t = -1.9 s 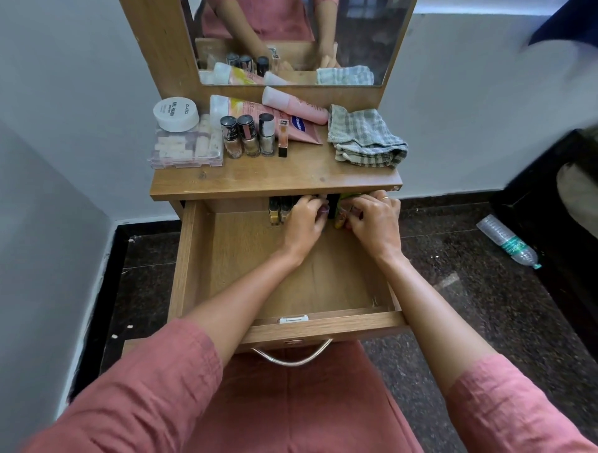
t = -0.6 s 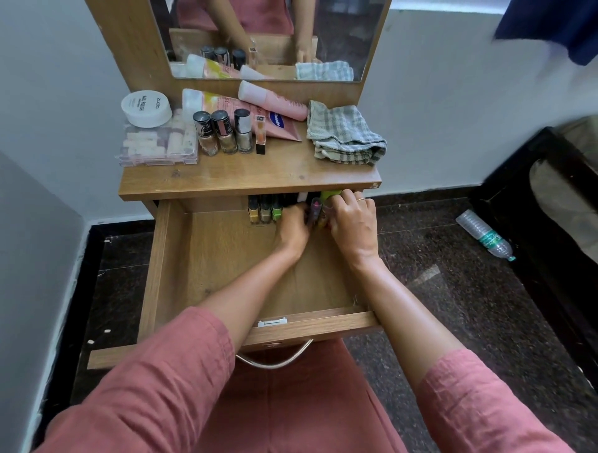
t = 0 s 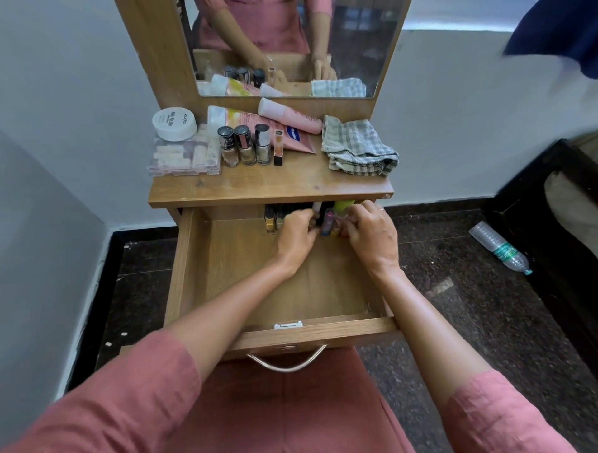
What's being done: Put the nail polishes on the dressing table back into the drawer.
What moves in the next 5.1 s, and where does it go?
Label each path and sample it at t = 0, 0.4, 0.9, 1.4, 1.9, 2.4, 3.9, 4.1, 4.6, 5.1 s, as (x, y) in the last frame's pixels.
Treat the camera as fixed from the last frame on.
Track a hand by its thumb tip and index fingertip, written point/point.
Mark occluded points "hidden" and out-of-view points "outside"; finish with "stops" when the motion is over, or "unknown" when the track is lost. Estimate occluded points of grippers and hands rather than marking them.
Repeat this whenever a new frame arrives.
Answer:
silver nail polish bottle: (263, 144) (263, 144) (262, 143) (266, 145) (289, 173) (300, 229) (308, 220) (307, 219) (303, 225) (303, 225)
slim peach bottle with black base: (278, 148) (278, 148) (278, 148) (280, 149) (314, 174) (320, 232) (316, 225) stops
left hand: (316, 228)/(316, 216) (286, 170)/(287, 150) (256, 133)/(261, 114) (268, 133)/(270, 125) (296, 165)/(298, 146) (304, 231)/(306, 217) (307, 221)/(309, 209) (306, 221)/(308, 207) (297, 215)/(303, 201) (224, 128)/(226, 109)
right hand: (348, 224)/(350, 219) (358, 176)/(355, 169) (281, 139)/(282, 117) (291, 141)/(284, 131) (320, 168)/(320, 149) (327, 228)/(320, 219) (327, 231)/(327, 231) (326, 233)/(326, 230) (321, 215)/(321, 213) (255, 137)/(254, 118)

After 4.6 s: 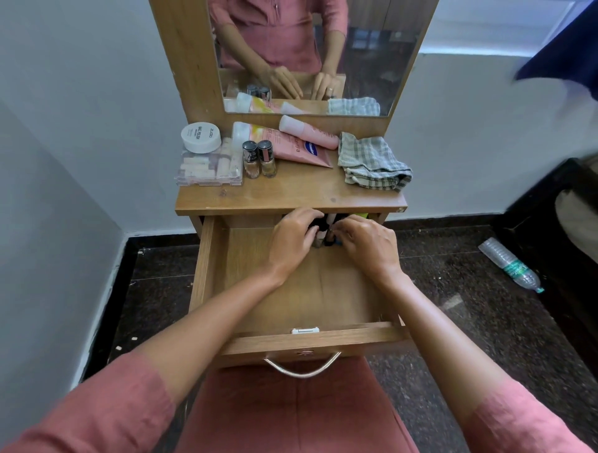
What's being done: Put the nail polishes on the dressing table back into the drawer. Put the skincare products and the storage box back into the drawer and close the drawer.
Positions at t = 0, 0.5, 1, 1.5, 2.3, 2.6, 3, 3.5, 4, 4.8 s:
rose-gold nail polish with chrome cap: (251, 160) (251, 158) (253, 159) (274, 172) (292, 244) (294, 239) stops
gold nail polish with chrome cap: (267, 159) (267, 159) (265, 158) (292, 166) (306, 241) stops
left hand: (314, 226)/(319, 213) (249, 142)/(251, 125) (254, 147)/(256, 139) (280, 160)/(283, 147) (292, 244)/(297, 232) (291, 240)/(297, 227) (297, 238)/(300, 224) (292, 237)/(297, 221) (295, 194)/(299, 177) (255, 146)/(250, 117)
right hand: (337, 227)/(336, 224) (277, 152)/(277, 134) (268, 153)/(264, 143) (292, 159)/(292, 147) (311, 240)/(305, 225) (317, 240)/(309, 225) (313, 236)/(308, 222) (315, 240)/(311, 222) (320, 202)/(317, 197) (322, 145)/(317, 125)

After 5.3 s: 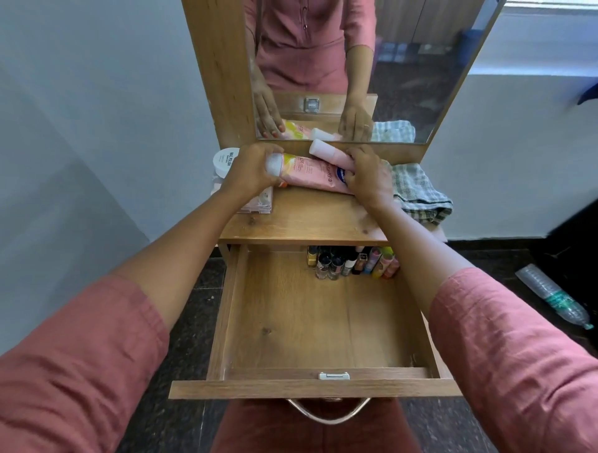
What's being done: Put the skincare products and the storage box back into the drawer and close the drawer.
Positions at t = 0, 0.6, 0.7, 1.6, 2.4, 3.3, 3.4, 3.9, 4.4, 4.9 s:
pink Vaseline lotion tube: (310, 173) (308, 198) (315, 218) (350, 340) stops
small pink bottle with white cap: (338, 157) (343, 163) (347, 180) (381, 299) (363, 310) (371, 318) (371, 318) (352, 325) stops
clear storage box topped with white jar: (249, 198) (249, 198) (249, 198) (249, 198) (249, 198) (249, 198) (249, 198) (249, 198) (249, 198) (236, 191)
left hand: (284, 182)/(281, 148) (278, 215)/(274, 170) (283, 233)/(280, 190) (309, 344)/(318, 308) (318, 358)/(330, 327) (341, 311)/(339, 298) (340, 313)/(339, 299) (316, 266)/(319, 259) (222, 191)/(224, 178) (217, 184)/(227, 180)
right hand: (352, 169)/(348, 156) (357, 179)/(354, 156) (361, 194)/(358, 170) (393, 304)/(384, 281) (375, 303)/(371, 293) (385, 301)/(376, 295) (388, 297)/(377, 293) (377, 272)/(363, 263) (291, 200)/(293, 194) (264, 189)/(262, 197)

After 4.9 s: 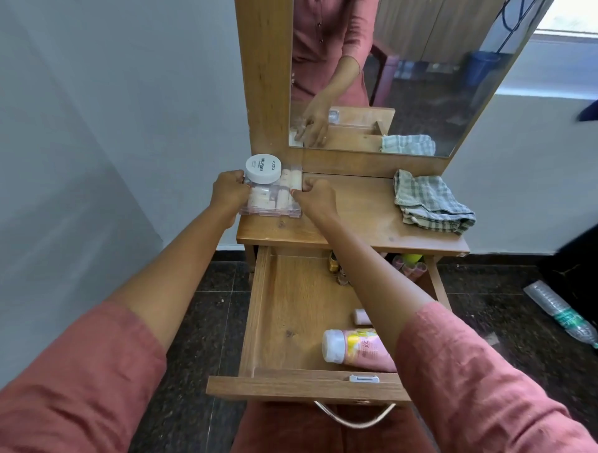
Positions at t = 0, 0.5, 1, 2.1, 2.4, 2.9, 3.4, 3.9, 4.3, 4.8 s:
clear storage box topped with white jar: (273, 194) (273, 207) (281, 236) (311, 307) (307, 299) (305, 299) (304, 301) (303, 305) (299, 295) (299, 286)
left hand: (249, 187)/(260, 184) (252, 197)/(250, 182) (254, 227)/(255, 203) (286, 302)/(280, 271) (279, 295)/(276, 265) (280, 302)/(279, 272) (283, 307)/(282, 278) (277, 322)/(281, 316) (276, 307)/(276, 303) (271, 304)/(279, 294)
right hand: (294, 194)/(292, 202) (290, 203)/(298, 204) (305, 228)/(309, 231) (330, 302)/(333, 304) (323, 297)/(328, 293) (318, 301)/(326, 299) (319, 303)/(328, 302) (310, 333)/(325, 312) (316, 321)/(318, 298) (316, 312)/(318, 299)

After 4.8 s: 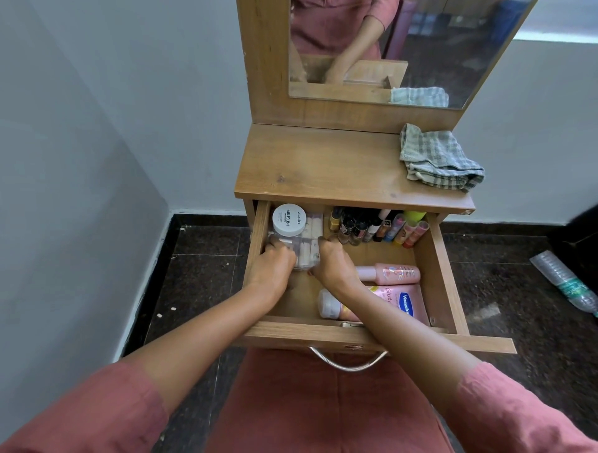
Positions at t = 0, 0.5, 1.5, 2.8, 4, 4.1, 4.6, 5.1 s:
wooden drawer with metal handle: (349, 282) (349, 282) (349, 282) (350, 275) (346, 236) (345, 232) (344, 223) (344, 222)
left hand: (270, 259)/(278, 251) (271, 258)/(278, 251) (272, 289)/(279, 283) (236, 326)/(238, 306) (254, 219)/(233, 202) (257, 213)/(242, 195) (257, 200)/(251, 190) (257, 202)/(248, 189)
right hand: (315, 268)/(318, 257) (310, 269)/(316, 254) (433, 295)/(425, 288) (456, 344)/(464, 327) (437, 231)/(476, 218) (437, 223)/(464, 210) (440, 213)/(447, 205) (442, 213)/(447, 208)

